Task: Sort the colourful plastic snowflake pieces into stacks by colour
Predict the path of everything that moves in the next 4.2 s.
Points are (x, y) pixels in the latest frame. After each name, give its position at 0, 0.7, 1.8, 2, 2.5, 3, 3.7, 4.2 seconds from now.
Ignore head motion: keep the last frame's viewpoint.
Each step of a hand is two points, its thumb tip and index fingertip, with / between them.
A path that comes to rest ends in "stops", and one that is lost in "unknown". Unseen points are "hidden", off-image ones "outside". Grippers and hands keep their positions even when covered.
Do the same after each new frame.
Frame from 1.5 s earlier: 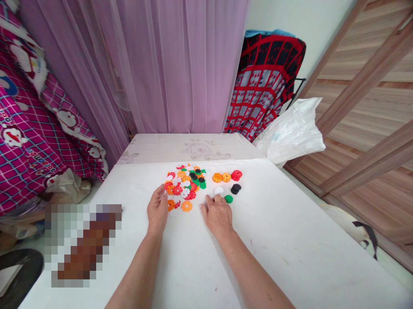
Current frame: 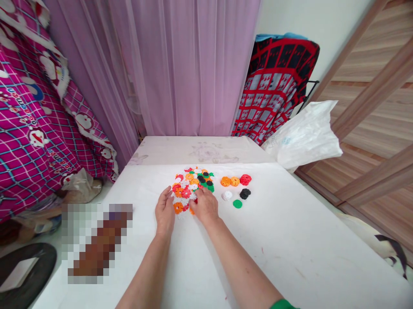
white snowflake piece: (193, 196) (219, 198) stops
right hand: (193, 199)/(194, 195) (219, 201)/(221, 198) (231, 202)/(223, 192) (232, 201)/(223, 196) (231, 200)/(223, 196) (240, 191)/(231, 187) (237, 189)/(229, 186) (221, 205)/(221, 198)

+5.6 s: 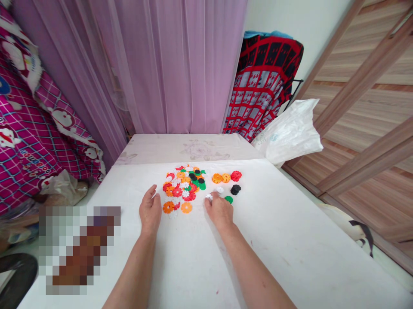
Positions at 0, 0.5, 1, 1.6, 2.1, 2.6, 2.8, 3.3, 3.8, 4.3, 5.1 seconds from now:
white snowflake piece: (185, 194) (185, 194) (185, 194) (185, 194) (188, 193) (208, 198) stops
left hand: (157, 195)/(156, 186) (157, 194)/(156, 186) (156, 195)/(155, 186) (156, 195)/(155, 186) (157, 195)/(156, 186) (157, 195)/(156, 186) (157, 195)/(156, 186) (158, 195)/(157, 186) (157, 195)/(157, 186) (171, 216)/(173, 206) (171, 219)/(173, 211)
right hand: (209, 199)/(212, 199) (211, 201)/(212, 197) (210, 200)/(212, 198) (186, 197)/(190, 192) (190, 197)/(192, 193) (208, 201)/(210, 199) (209, 201)/(211, 197) (216, 208)/(210, 203) (214, 207)/(208, 202) (217, 219)/(210, 219) (221, 224)/(214, 224)

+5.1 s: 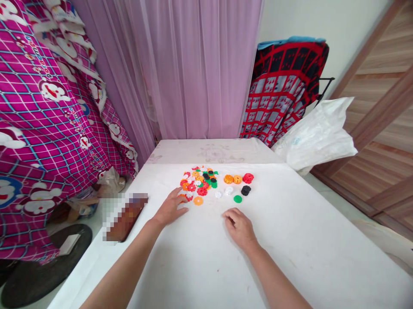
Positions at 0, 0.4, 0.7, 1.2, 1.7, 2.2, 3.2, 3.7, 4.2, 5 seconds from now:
white snowflake piece: hidden (182, 194) (196, 199) (217, 192) stops
white snowflake piece: hidden hidden hidden (191, 194) (191, 194) (191, 194) (210, 193) (215, 199) (219, 207) (213, 210)
left hand: (186, 209)/(187, 203) (185, 208)/(185, 204) (195, 201)/(195, 197) (215, 197)/(216, 192) (201, 197)/(202, 192) (188, 199)/(188, 192) (208, 198)/(208, 193) (218, 200)/(219, 194) (223, 209)/(222, 205) (219, 214)/(218, 205)
right hand: (229, 219)/(223, 218) (229, 220)/(222, 219) (228, 219)/(222, 218) (229, 216)/(222, 215) (229, 217)/(222, 216) (229, 217)/(223, 217) (233, 211)/(228, 211) stops

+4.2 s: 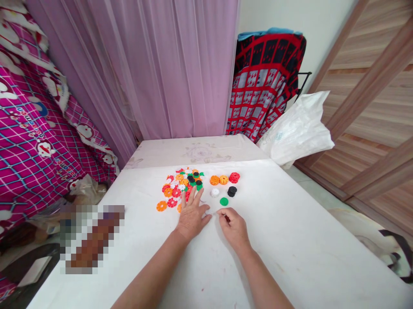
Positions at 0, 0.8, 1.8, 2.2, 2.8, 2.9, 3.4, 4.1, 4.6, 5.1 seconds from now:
white snowflake piece: (205, 213) (199, 217) (201, 201) (202, 197) stops
left hand: (209, 215)/(209, 210) (205, 220)/(204, 211) (199, 204)/(199, 199) (201, 200)/(201, 196) (168, 209)/(170, 207) (164, 211)/(167, 209) (157, 203)/(160, 199) (163, 205)/(168, 198) (163, 209)/(172, 201) (163, 209)/(171, 202)
right hand: (222, 216)/(217, 216) (222, 216)/(217, 216) (221, 217)/(215, 216) (221, 217)/(215, 216) (218, 219)/(211, 216) (210, 220)/(203, 211) (200, 207)/(198, 204) (180, 218)/(177, 214) (177, 200)/(180, 198) (177, 202)/(181, 199)

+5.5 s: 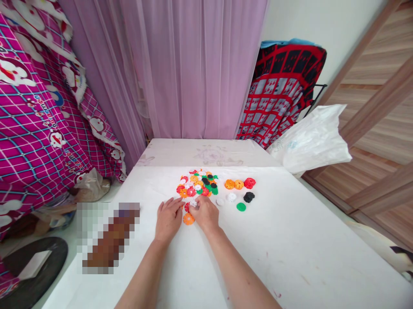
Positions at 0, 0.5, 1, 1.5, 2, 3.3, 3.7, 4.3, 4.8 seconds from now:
white snowflake piece: (193, 203) (219, 202) (220, 201) (220, 201) (220, 201) hidden hidden hidden hidden
white snowflake piece: hidden hidden hidden (197, 204) (196, 205) (221, 201) stops
left hand: (179, 208)/(185, 204) (180, 208)/(186, 204) (180, 208)/(186, 204) (180, 208)/(186, 204) (185, 209)/(189, 207) (179, 207)/(183, 205) (179, 207)/(184, 205) (178, 207)/(183, 204) (174, 206)/(176, 196)
right hand: (192, 206)/(195, 203) (219, 203)/(222, 203) (219, 202)/(223, 200) (205, 213)/(201, 208) (199, 207)/(199, 207) (221, 203)/(223, 201) (219, 203)/(223, 203) (220, 202)/(222, 198) (186, 191)/(188, 183)

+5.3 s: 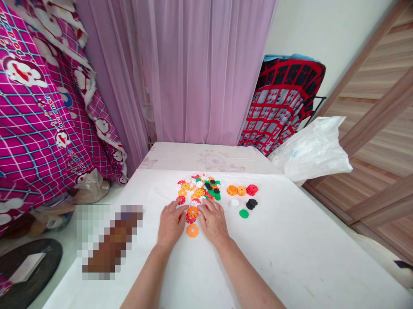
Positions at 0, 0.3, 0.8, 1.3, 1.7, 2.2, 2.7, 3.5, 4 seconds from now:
white snowflake piece: (195, 203) (195, 203) (193, 203) (195, 213) (195, 215) (225, 206) (224, 207) hidden hidden
left hand: (183, 212)/(188, 207) (188, 217)/(193, 210) (186, 215)/(189, 213) (189, 215)/(192, 215) (188, 215)/(191, 218) (189, 214)/(191, 212) stops
right hand: (201, 211)/(197, 207) (206, 213)/(204, 206) (198, 209)/(196, 208) (199, 214)/(195, 212) (196, 219)/(193, 211) (225, 207)/(227, 205) (223, 208)/(224, 207) (205, 203)/(203, 200) (201, 200)/(202, 198)

